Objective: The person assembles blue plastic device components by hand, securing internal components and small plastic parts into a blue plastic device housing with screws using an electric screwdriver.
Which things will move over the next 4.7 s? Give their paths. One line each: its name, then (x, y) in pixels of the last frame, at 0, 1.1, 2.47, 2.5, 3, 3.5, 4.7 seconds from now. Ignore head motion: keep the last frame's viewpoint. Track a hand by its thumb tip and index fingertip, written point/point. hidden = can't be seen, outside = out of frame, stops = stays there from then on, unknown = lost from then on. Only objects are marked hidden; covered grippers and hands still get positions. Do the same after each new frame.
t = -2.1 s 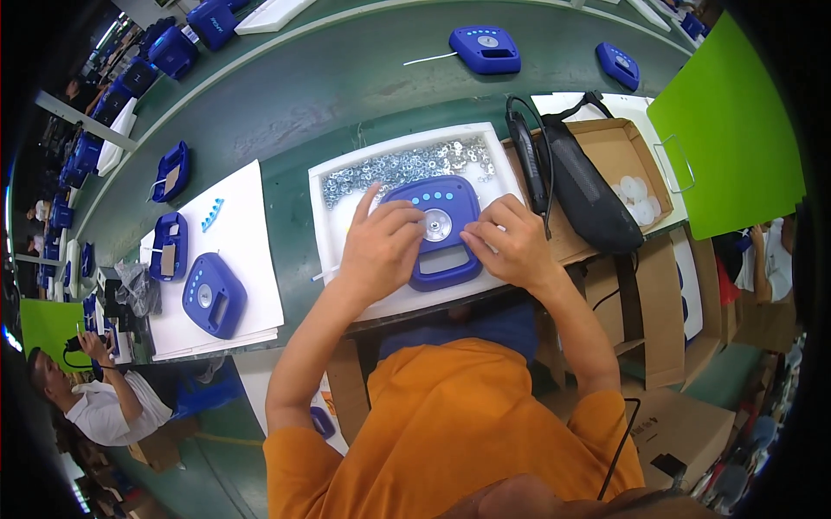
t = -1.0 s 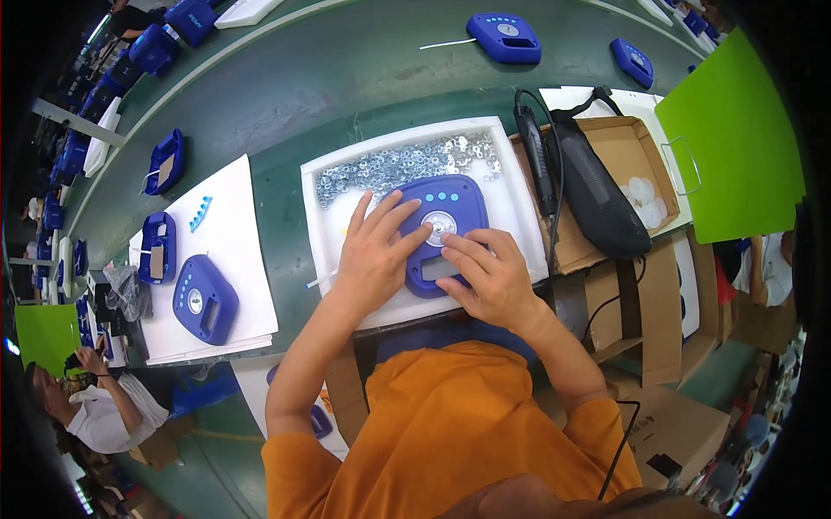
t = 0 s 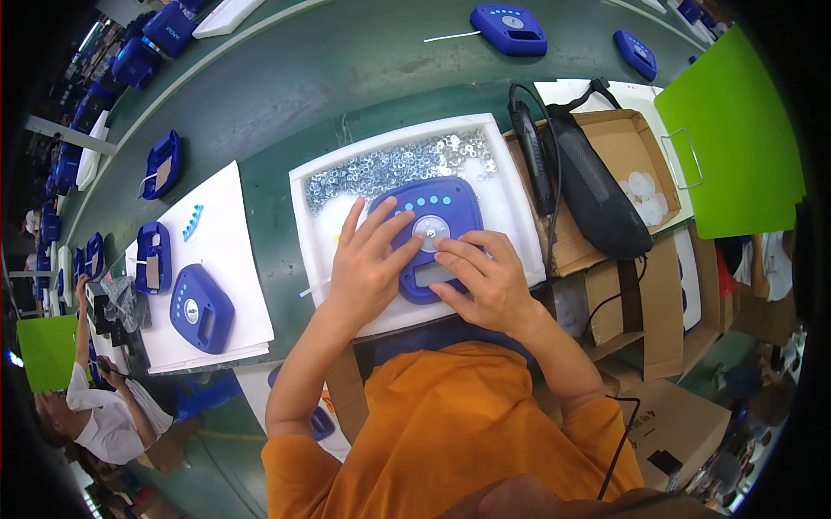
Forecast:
black electric screwdriver: (534, 156) (607, 163) (441, 185) (443, 185) (453, 187) (612, 148) (539, 160)
left hand: (387, 249)/(421, 236) (393, 243)/(421, 232) (407, 250)/(425, 233) (406, 250)/(425, 233) (402, 247)/(422, 233) (393, 244)/(419, 232) (392, 250)/(415, 240)
right hand: (437, 285)/(443, 258) (600, 153)/(599, 119) (388, 207)/(414, 186) (390, 206)/(415, 186) (404, 194)/(420, 161) (626, 112)/(610, 107) (489, 180)/(490, 176)

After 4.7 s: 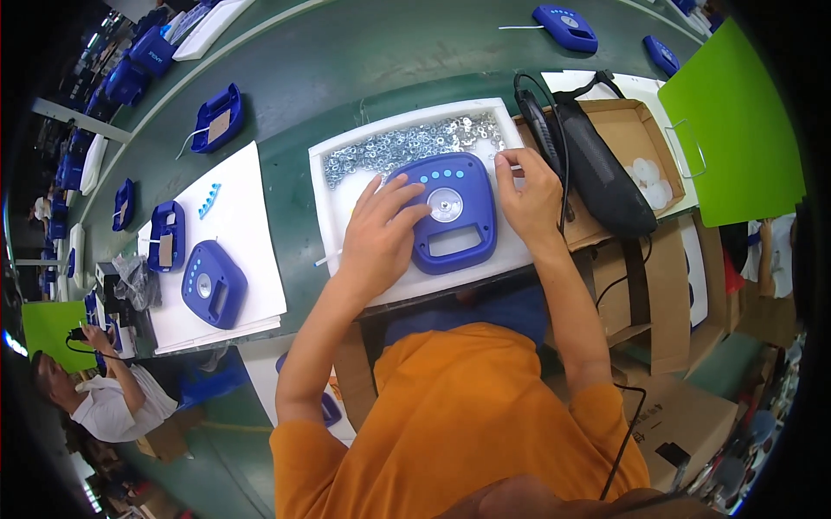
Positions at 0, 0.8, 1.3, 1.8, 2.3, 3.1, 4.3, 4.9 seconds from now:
blue plastic device housing: (445, 213) (451, 169) (365, 28) stops
left hand: (405, 224)/(428, 214) (426, 233)/(415, 211) (359, 76)/(347, 52) (403, 78)/(413, 30) (372, 256)/(326, 164) (352, 337)/(379, 238) (310, 166)/(337, 131) (466, 103)/(471, 96)
right hand: (498, 158)/(499, 156) (497, 163)/(501, 165) (488, 169)/(491, 170) (497, 174)/(499, 174) (513, 168)/(515, 170) (515, 172)/(517, 174) (521, 177)/(520, 168) (506, 165)/(509, 168)

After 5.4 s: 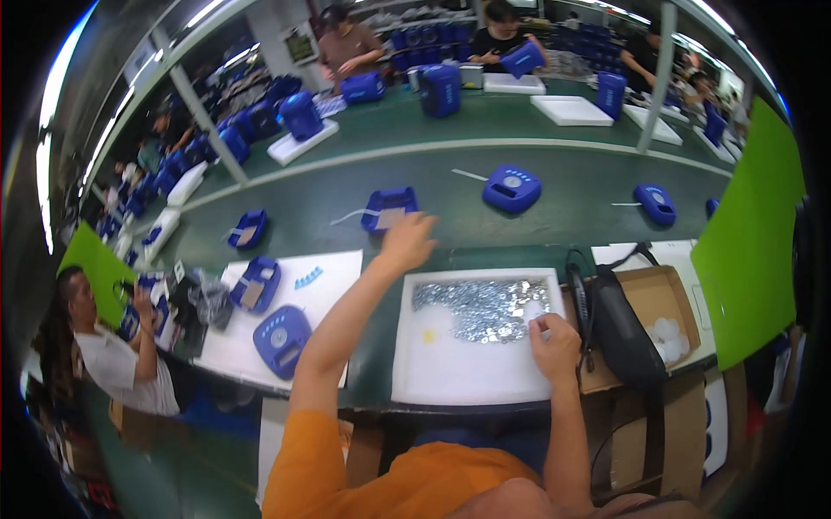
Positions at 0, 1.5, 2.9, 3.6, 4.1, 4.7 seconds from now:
blue plastic device housing: (391, 210) (456, 339) (493, 349) stops
translucent white plastic disc: hidden hidden hidden (659, 325) (659, 310) (493, 340)
left hand: (438, 243)/(438, 221) (402, 310)/(414, 316) (444, 331)/(445, 327) (433, 320)/(433, 321) (422, 333)/(422, 333) (434, 347)/(434, 346)
right hand: (537, 324)/(540, 327) (499, 356)/(514, 326) (551, 338)/(559, 337) (658, 332)/(666, 318) (658, 310)/(665, 309) (503, 353)/(504, 342)

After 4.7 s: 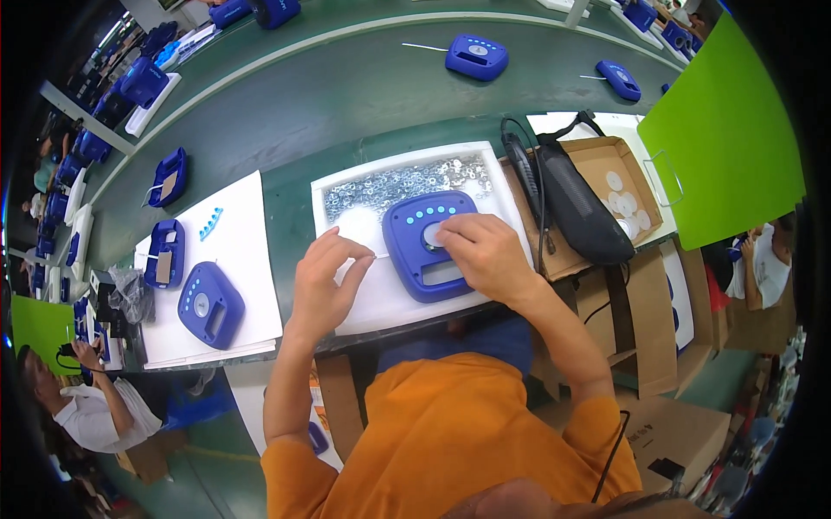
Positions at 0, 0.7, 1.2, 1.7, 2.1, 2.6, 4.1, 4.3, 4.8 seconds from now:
left hand: (366, 259)/(365, 259) (360, 262)/(359, 261) (358, 262)/(358, 261) (366, 260)/(366, 260) (366, 262)/(365, 261) (365, 265)/(364, 263) (426, 245)/(432, 238) (423, 253)/(432, 242) (421, 255)/(420, 234)
right hand: (448, 247)/(446, 235) (489, 182)/(490, 178) (491, 172)/(496, 170) (489, 174)/(492, 173) (485, 179)/(484, 176) (476, 182)/(481, 181) (477, 234)/(480, 229) (480, 239)/(483, 234) (450, 282)/(443, 256)

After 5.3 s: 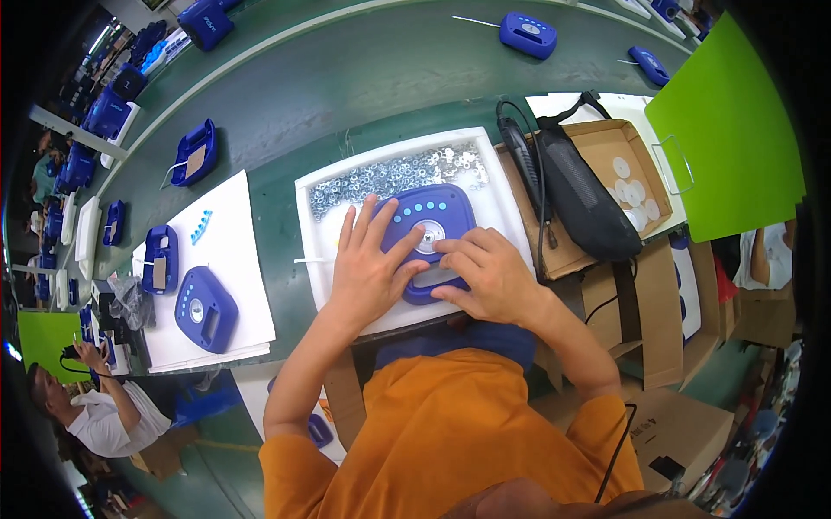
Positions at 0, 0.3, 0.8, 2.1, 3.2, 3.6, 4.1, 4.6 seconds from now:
black electric screwdriver: (525, 169) (525, 169) (525, 169) (600, 191) (449, 183) (447, 179) (537, 134) (527, 173)
left hand: (422, 265)/(420, 231) (421, 268)/(424, 230) (423, 271)/(423, 236) (424, 257)/(424, 241) (430, 257)/(428, 241) (426, 257)/(427, 240) (423, 256)/(422, 240) (427, 290)/(424, 266)
right hand: (441, 295)/(448, 268) (436, 298)/(448, 274) (437, 293)/(452, 275) (599, 165)/(597, 149) (395, 216)/(414, 187) (393, 199)/(412, 190) (529, 112)/(523, 100) (512, 153)/(533, 149)

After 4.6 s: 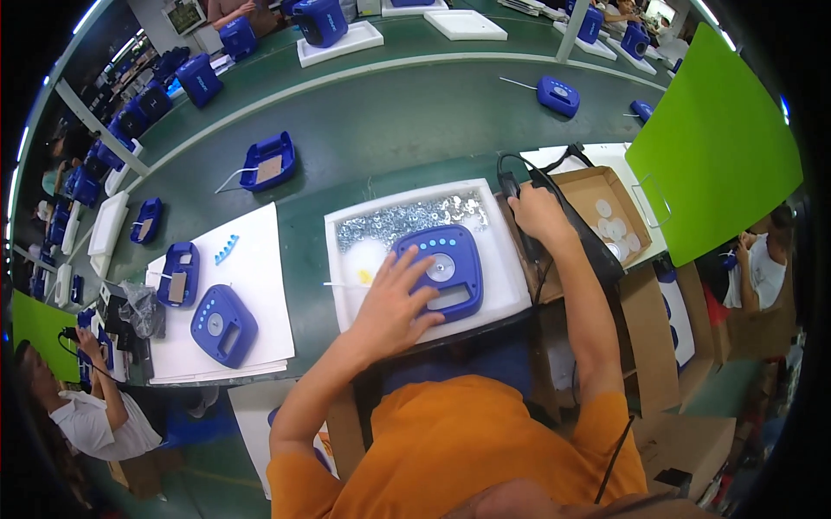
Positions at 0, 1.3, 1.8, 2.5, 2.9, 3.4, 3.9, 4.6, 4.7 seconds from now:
blue plastic device housing: (438, 272) (430, 121) stops
blue plastic device housing: (267, 162) (280, 166) (326, 187) (403, 282) (433, 269) stops
translucent white plastic disc: (440, 267) (431, 114) stops
left hand: (437, 315)/(434, 294) (277, 193)/(274, 190) (293, 180)/(297, 181) (374, 252)/(383, 255) (354, 272)/(362, 267) (360, 247)/(361, 241) (363, 237)/(360, 235) (352, 253)/(350, 253) (357, 255)/(355, 255)
right hand: (508, 200)/(525, 196) (462, 251)/(467, 243) (464, 249)/(468, 236) (450, 280)/(453, 242) (474, 250)/(475, 248) (473, 253)/(483, 250) (507, 231)/(510, 230) (597, 204)/(601, 204) (598, 205)/(601, 204)

